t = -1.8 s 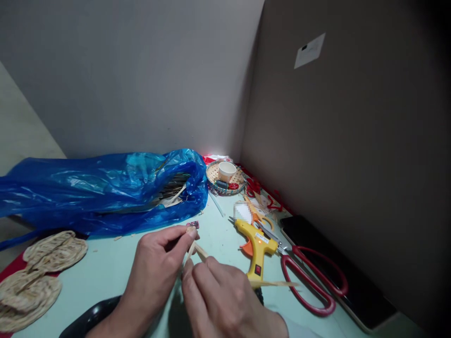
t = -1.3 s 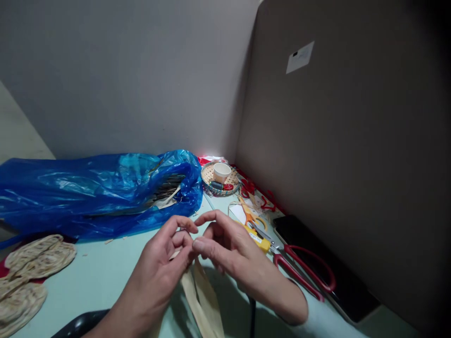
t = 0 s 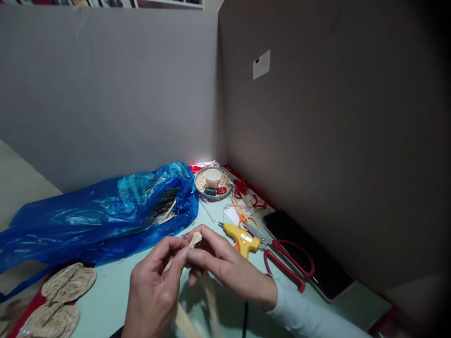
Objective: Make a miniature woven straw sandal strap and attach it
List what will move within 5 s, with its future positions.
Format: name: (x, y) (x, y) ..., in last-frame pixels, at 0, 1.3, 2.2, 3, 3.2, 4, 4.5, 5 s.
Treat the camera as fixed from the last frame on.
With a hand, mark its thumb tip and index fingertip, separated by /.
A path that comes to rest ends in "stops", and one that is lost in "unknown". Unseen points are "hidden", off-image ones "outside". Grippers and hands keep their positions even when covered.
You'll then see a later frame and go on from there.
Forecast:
bunch of straw strips: (190, 252) (198, 244) (189, 260) (188, 268) (191, 279) (181, 280) (181, 273) (193, 250)
left hand: (192, 247)/(190, 255) (204, 271)/(212, 247) (197, 244)/(192, 238) (185, 233)/(182, 246) (185, 236)/(183, 244) (193, 233)/(191, 239) (186, 234)/(183, 234) (195, 246)/(197, 248)
right hand: (184, 254)/(189, 255) (202, 225)/(206, 238) (189, 249)/(189, 265) (193, 248)/(192, 254) (189, 258)/(188, 265) (186, 254)/(186, 251) (184, 246)/(189, 248) (198, 236)/(201, 241)

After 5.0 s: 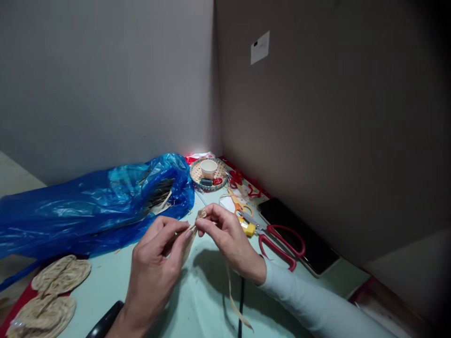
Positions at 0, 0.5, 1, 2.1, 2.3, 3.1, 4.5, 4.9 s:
bunch of straw strips: (192, 235) (192, 235) (200, 262) (180, 301) (183, 301) (174, 293) (173, 284) (175, 287)
pink binder clip: (184, 226) (184, 226) (184, 226) (184, 226) (184, 226) (179, 225) (179, 236) (179, 241)
left hand: (194, 231)/(195, 232) (200, 251)/(211, 230) (195, 234)/(198, 227) (184, 262)/(186, 276) (188, 267)/(184, 284) (174, 251)/(177, 266) stops
right hand: (196, 221)/(199, 226) (199, 217)/(204, 221) (189, 237)/(191, 232) (177, 256)/(187, 260) (181, 254)/(191, 266) (183, 231)/(182, 230) (179, 236)/(182, 245) (180, 235)/(180, 248)

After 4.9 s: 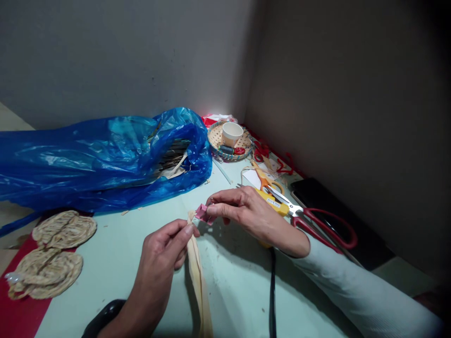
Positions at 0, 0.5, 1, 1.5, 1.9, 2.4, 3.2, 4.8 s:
bunch of straw strips: (196, 263) (199, 268) (206, 268) (207, 254) (208, 255) (206, 212) (213, 238) (209, 230)
pink binder clip: (202, 213) (198, 220) (201, 221) (186, 207) (192, 207) (202, 196) (207, 211) (205, 187)
left hand: (195, 223)/(197, 239) (205, 233)/(206, 242) (209, 233)/(209, 242) (198, 223)/(196, 223) (200, 219)/(197, 222) (216, 211)/(208, 218) (219, 226)/(216, 233) unknown
right hand: (205, 207)/(203, 222) (200, 215)/(197, 226) (201, 207)/(200, 198) (189, 235)/(195, 230) (202, 221)/(209, 233) (215, 230)/(205, 233) (204, 211)/(203, 219) (204, 204)/(207, 199)

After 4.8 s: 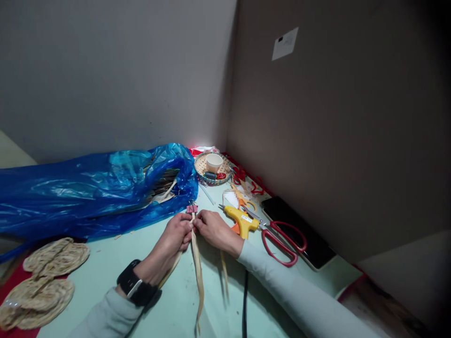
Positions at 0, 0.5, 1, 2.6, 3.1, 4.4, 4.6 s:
bunch of straw strips: (195, 248) (191, 245) (194, 232) (195, 227) (172, 270) (193, 224) (197, 236)
right hand: (191, 224)/(194, 219) (187, 225)/(191, 221) (189, 220)/(192, 215) (203, 232)/(200, 231) (191, 232)/(193, 233) (189, 228)/(192, 222) (189, 228)/(191, 223)

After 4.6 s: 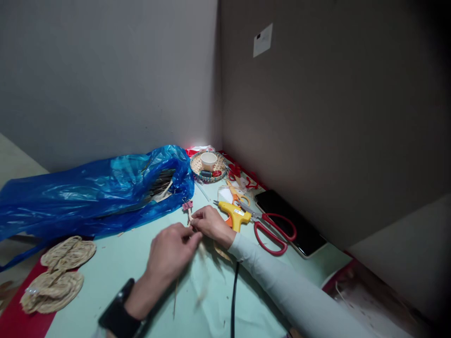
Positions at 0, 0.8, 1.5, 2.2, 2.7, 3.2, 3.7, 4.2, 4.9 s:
bunch of straw strips: (193, 230) (191, 232) (184, 235) (182, 237) (189, 228) (190, 234) (191, 238) (187, 229) (187, 226)
left hand: (197, 233)/(193, 228) (191, 218)/(190, 215) (189, 220)/(190, 217) (190, 222)/(192, 218) (194, 237)/(191, 231) (186, 220)/(185, 216) (194, 224)/(194, 221) (192, 222)/(194, 232) (193, 223)/(193, 223)
right hand: (185, 223)/(188, 219) (189, 228)/(193, 224) (187, 220)/(191, 219) (179, 228)/(183, 223) (183, 225)/(186, 220) (182, 227)/(184, 222) (194, 225)/(196, 233) (185, 251)/(182, 249) (191, 231)/(187, 232)

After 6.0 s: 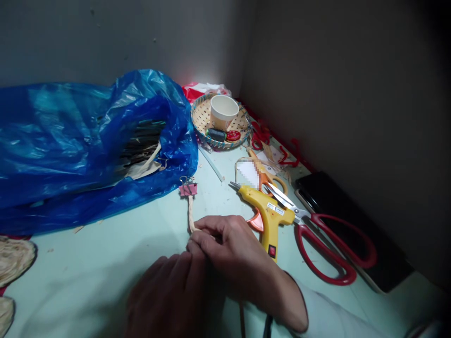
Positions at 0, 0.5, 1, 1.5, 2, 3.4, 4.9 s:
bunch of straw strips: (192, 230) (195, 241) (193, 239) (186, 261) (190, 257) (192, 254) (188, 262)
left hand: (195, 280)/(209, 258) (200, 228)/(201, 226) (199, 234)/(199, 245) (200, 240)/(198, 244) (202, 249)/(198, 240) (196, 234)/(189, 259) (200, 248)/(196, 229)
right hand: (200, 233)/(212, 254) (194, 233)/(187, 255) (203, 263)/(192, 263) (191, 253)/(195, 249) (192, 234)/(195, 252) (206, 247)/(207, 262) (188, 250)/(197, 263)

